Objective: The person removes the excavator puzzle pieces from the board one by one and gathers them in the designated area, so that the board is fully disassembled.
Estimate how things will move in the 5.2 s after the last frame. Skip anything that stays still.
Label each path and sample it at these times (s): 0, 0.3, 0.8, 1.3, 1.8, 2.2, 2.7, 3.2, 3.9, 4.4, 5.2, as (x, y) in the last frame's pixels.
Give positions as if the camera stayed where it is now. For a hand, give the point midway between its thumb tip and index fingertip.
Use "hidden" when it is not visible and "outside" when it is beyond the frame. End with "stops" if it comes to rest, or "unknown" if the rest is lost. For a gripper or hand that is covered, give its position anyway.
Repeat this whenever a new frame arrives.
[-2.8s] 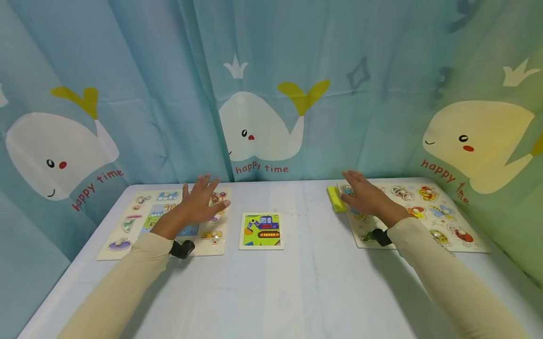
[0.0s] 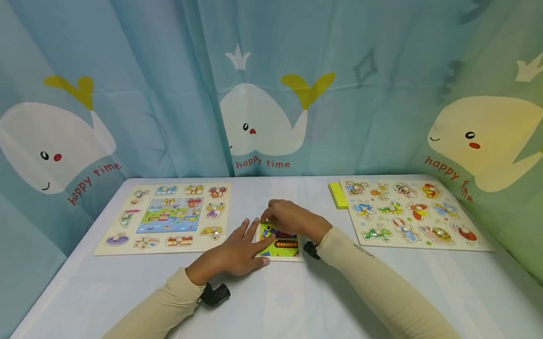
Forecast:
green corner jigsaw piece with excavator arm: (267, 229) (267, 228) (267, 227) (267, 227) (266, 228) (266, 228) (267, 227) (267, 227) (267, 229) (271, 224) (284, 215)
right hand: (275, 223) (275, 226) (276, 226) (276, 227) (273, 229) (273, 228) (273, 229) (272, 229) (273, 227) (275, 227) (287, 210)

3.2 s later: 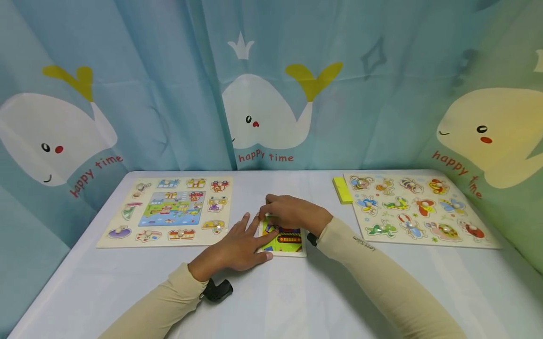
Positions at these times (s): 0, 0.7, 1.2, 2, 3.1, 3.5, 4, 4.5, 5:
green corner jigsaw piece with excavator arm: (270, 223) (269, 224) (274, 219) (287, 210) (308, 216) stops
right hand: (275, 224) (276, 222) (277, 222) (290, 206) (314, 211) (312, 213) (309, 209) (290, 213) (284, 217)

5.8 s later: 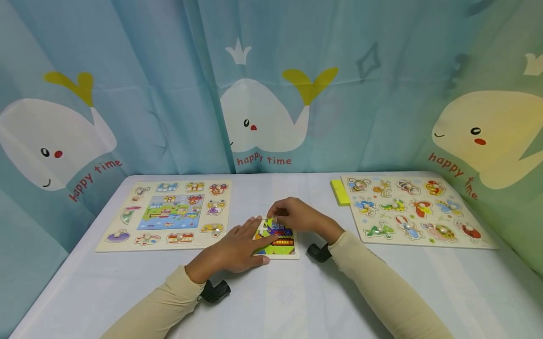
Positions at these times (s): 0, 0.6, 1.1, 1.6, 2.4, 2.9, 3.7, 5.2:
green edge jigsaw piece with cab window: (275, 222) (287, 216) (315, 217) (322, 219) (322, 221) hidden hidden hidden
right hand: (282, 219) (299, 211) (325, 212) (332, 215) (330, 214) (303, 218) (295, 224) (290, 224)

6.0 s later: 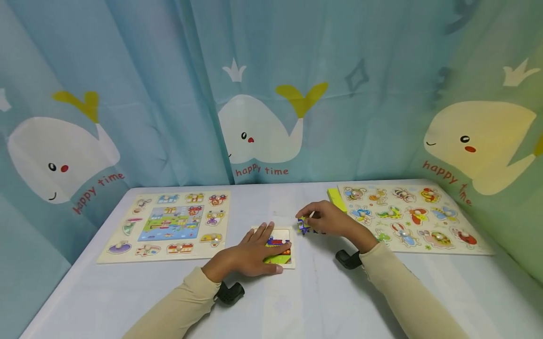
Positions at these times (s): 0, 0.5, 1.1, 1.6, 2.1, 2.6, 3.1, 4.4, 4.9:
green corner jigsaw piece with blue cab rear: (303, 225) (324, 224) (336, 228) stops
right hand: (313, 219) (332, 219) (343, 223) (344, 225) (342, 219) (327, 217) (293, 228) (270, 239) (269, 239)

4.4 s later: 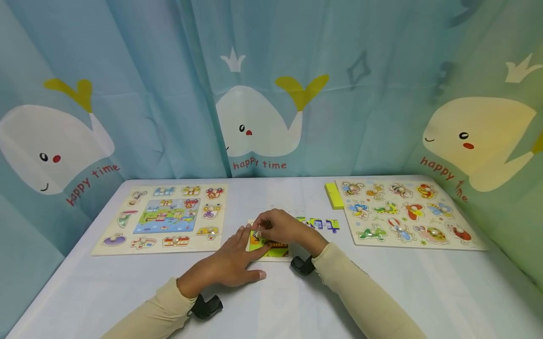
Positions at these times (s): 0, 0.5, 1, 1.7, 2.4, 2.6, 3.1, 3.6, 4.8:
green jigsaw piece with orange bucket: (256, 238) (255, 239) (270, 233) (296, 228) (302, 236) stops
left hand: (278, 260) (278, 259) (279, 259) (285, 253) (290, 258) stops
right hand: (266, 234) (266, 233) (282, 226) (308, 224) (314, 232) (314, 232) (313, 228) (293, 224) (279, 228)

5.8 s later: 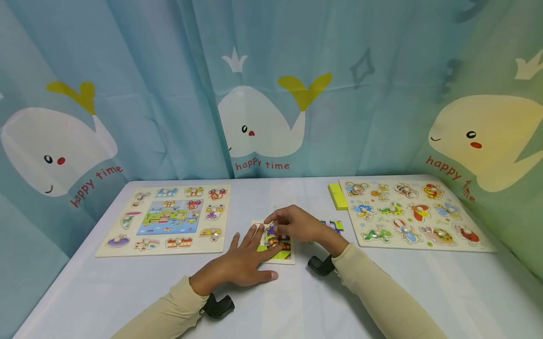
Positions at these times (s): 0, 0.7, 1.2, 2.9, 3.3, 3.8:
purple and red jigsaw piece: (273, 235) (294, 231) (309, 232) (323, 238) stops
right hand: (280, 227) (302, 222) (316, 225) (332, 229) (333, 227) (321, 226)

